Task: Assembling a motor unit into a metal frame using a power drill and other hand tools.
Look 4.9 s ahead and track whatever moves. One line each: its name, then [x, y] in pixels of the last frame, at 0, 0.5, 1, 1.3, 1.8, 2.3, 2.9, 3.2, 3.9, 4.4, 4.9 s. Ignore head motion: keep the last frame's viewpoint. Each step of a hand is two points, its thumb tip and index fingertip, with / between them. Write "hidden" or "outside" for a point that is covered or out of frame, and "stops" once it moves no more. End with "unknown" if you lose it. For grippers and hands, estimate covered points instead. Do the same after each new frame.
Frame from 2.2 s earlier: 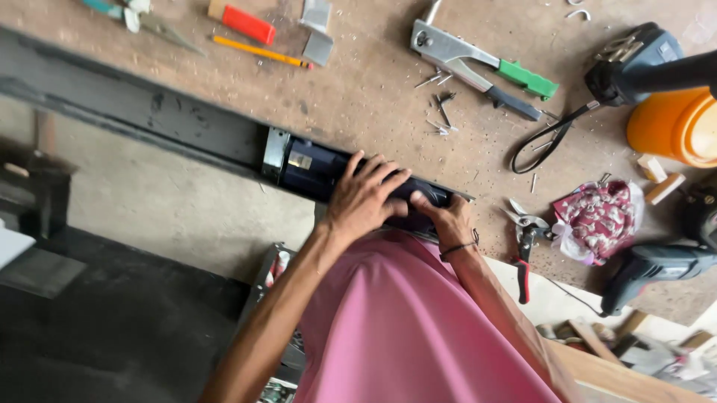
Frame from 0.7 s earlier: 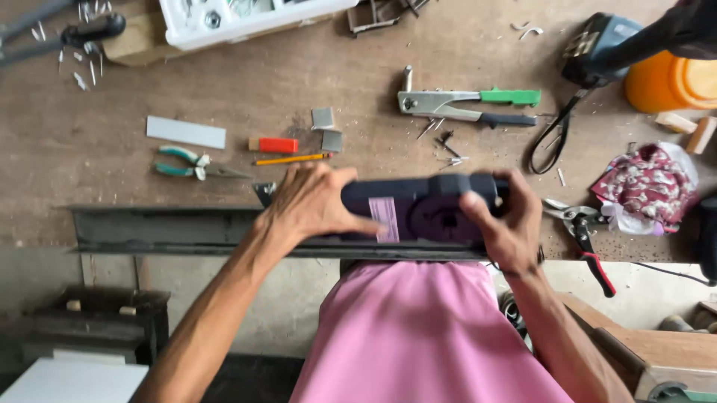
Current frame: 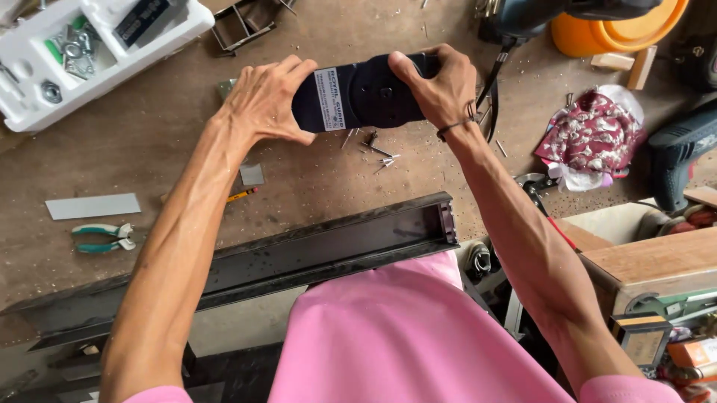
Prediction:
dark blue motor unit: [342, 97] [321, 80] [314, 75] stops
long black metal channel frame: [252, 266] [252, 266] [233, 259] [237, 266] [232, 263] [225, 251] [261, 286] [267, 289] [233, 308] [252, 292] [290, 237]
left hand: [316, 143]/[310, 70] [313, 126]/[301, 56] [364, 204]/[371, 165] [371, 294]/[372, 231] [368, 281]/[346, 271] [376, 268]/[358, 257] [379, 309]/[352, 308] [387, 311]/[360, 313] [348, 294]/[345, 300] [292, 288]/[290, 251] [305, 241]/[296, 202]
right hand: [393, 56]/[416, 62] [455, 200]/[466, 172] [445, 220]/[457, 222] [453, 222]/[464, 226] [505, 231]/[472, 218] [456, 258]/[462, 221] [477, 248]/[472, 242] [478, 250]/[469, 243] [464, 257]/[461, 236] [463, 242]/[465, 208] [646, 170]/outside

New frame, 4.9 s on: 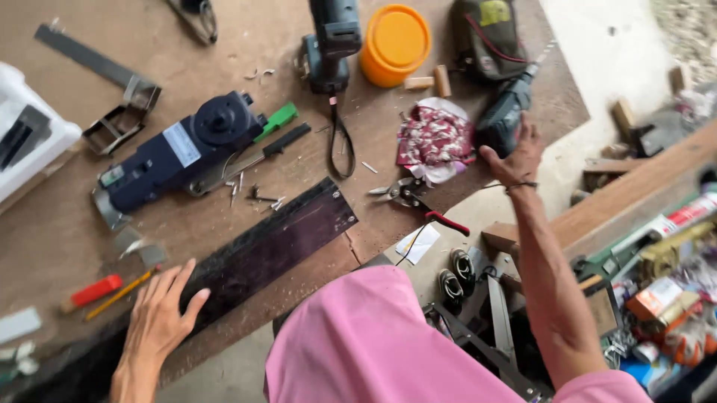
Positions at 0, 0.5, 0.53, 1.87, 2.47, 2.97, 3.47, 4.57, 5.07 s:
long black metal channel frame: [196, 293] [154, 359] [152, 360] [165, 347] stops
corded power drill with red trigger: [504, 114] [547, 122] [553, 132] [390, 250] [392, 235] [386, 240] [388, 239] [382, 228] [376, 224]
small black chuck key: [261, 196] [261, 196] [261, 196] [261, 196] [261, 196] [264, 194] [290, 158] [382, 174] [371, 175]
thick twist drill bit: [544, 53] hidden hidden [357, 164] [361, 151] [360, 151] hidden [370, 144] [358, 145]
left hand: [211, 292]/[195, 259] [243, 329]/[219, 274] [248, 328]/[218, 275] [395, 190]/[391, 200] [391, 183]/[386, 191] [364, 213]/[349, 206] [380, 179]/[365, 179] [375, 181]/[373, 181] [364, 175]/[363, 180]
right hand: [484, 148]/[523, 111] [525, 160]/[562, 114] [532, 166]/[573, 122] [407, 280]/[390, 252] [409, 263]/[391, 235] [273, 199]/[270, 195] [296, 172]/[286, 158] [385, 174]/[389, 194] [370, 164]/[375, 167]

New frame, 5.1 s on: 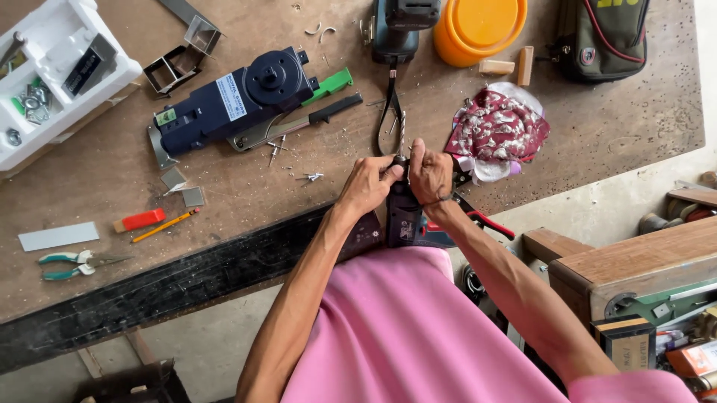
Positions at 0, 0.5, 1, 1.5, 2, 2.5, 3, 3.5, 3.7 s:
dark blue motor unit: [230, 103] [230, 103] [230, 103] [230, 103] [230, 103] [230, 103] [240, 108] [218, 73] [216, 81]
corded power drill with red trigger: [403, 218] [405, 213] [404, 215] [407, 223] [406, 216] [460, 267] [459, 256] [456, 265] [453, 256]
small black chuck key: [410, 165] [419, 158] [411, 156] [414, 99] stops
thick twist drill bit: [402, 132] [404, 125] [399, 106] [408, 105] [416, 125] stops
left hand: [402, 166]/[400, 170] [401, 150]/[409, 149] [400, 126]/[404, 134] [405, 125]/[403, 129] [366, 130]/[372, 125] [356, 105]/[363, 78] [282, 128]/[267, 50] [248, 96]/[214, 6] [242, 113]/[209, 26]
right hand: [412, 153]/[417, 157] [414, 164]/[420, 169] [419, 167]/[417, 180] [420, 211]/[422, 168] [409, 262]/[423, 202] [437, 311]/[495, 259] [439, 301]/[492, 247] [435, 310]/[488, 254] [433, 301]/[483, 246]

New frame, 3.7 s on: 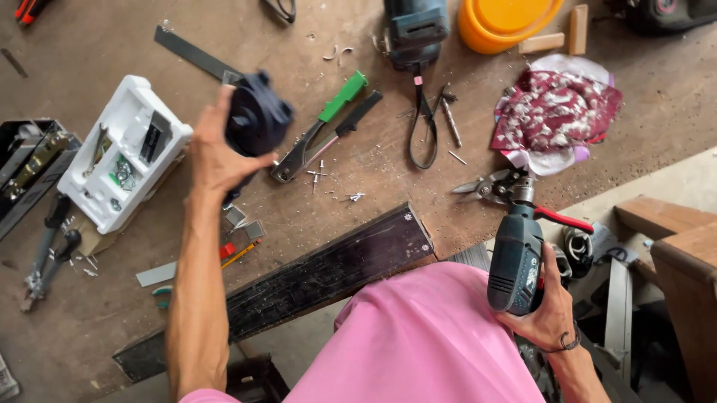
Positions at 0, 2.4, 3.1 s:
dark blue motor unit: [249, 129] [268, 132] [268, 132]
corded power drill with red trigger: [516, 260] hidden [402, 313]
left hand: [276, 153]/[231, 85] [62, 163]/[75, 161] [277, 236]/[273, 230]

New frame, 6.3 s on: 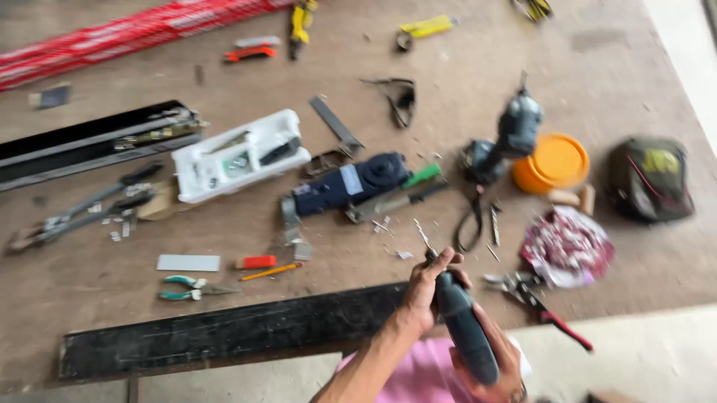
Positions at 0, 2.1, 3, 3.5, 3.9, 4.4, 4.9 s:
corded power drill with red trigger: [465, 325] [478, 308] [471, 301] [492, 305] [492, 300] [485, 296] [487, 292]
small black chuck key: [494, 208] [494, 208] [494, 208] [494, 208] [494, 208] [491, 211] [513, 236]
thin drill bit: [421, 233] [466, 230] [481, 245] [499, 243] [492, 234] [480, 226] [483, 226]
left hand: [446, 245]/[454, 257] [492, 266]/[479, 271] [470, 259]/[496, 277] [518, 276]/[504, 279] [510, 262]/[502, 270] [495, 253]/[484, 249] [494, 252]/[480, 239]

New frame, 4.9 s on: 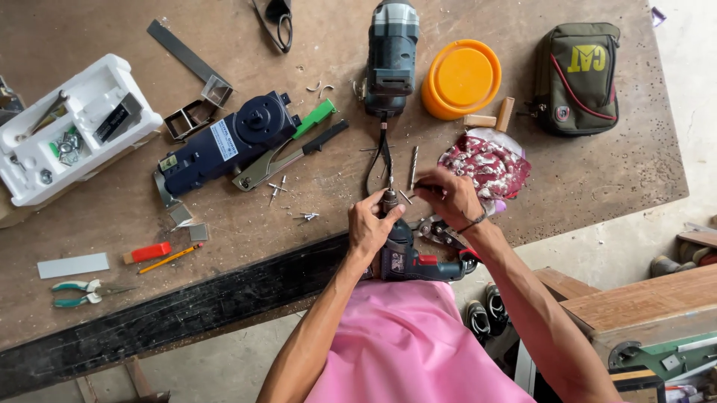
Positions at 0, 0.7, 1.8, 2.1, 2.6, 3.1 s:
corded power drill with red trigger: [399, 252] [400, 250] [402, 260] [404, 263] stops
small black chuck key: [421, 187] [408, 202] [404, 208] [400, 204] [401, 201] [406, 204]
left hand: [403, 208]/[391, 190] [403, 211]/[393, 188] [393, 192]/[405, 199] [390, 196]/[396, 201] [391, 200]/[390, 197] [393, 192]/[401, 197]
right hand: [413, 190]/[414, 179] [406, 203]/[413, 203] [408, 213]/[407, 210] [413, 209]/[409, 221] [411, 198]/[409, 222] [408, 196]/[411, 210]

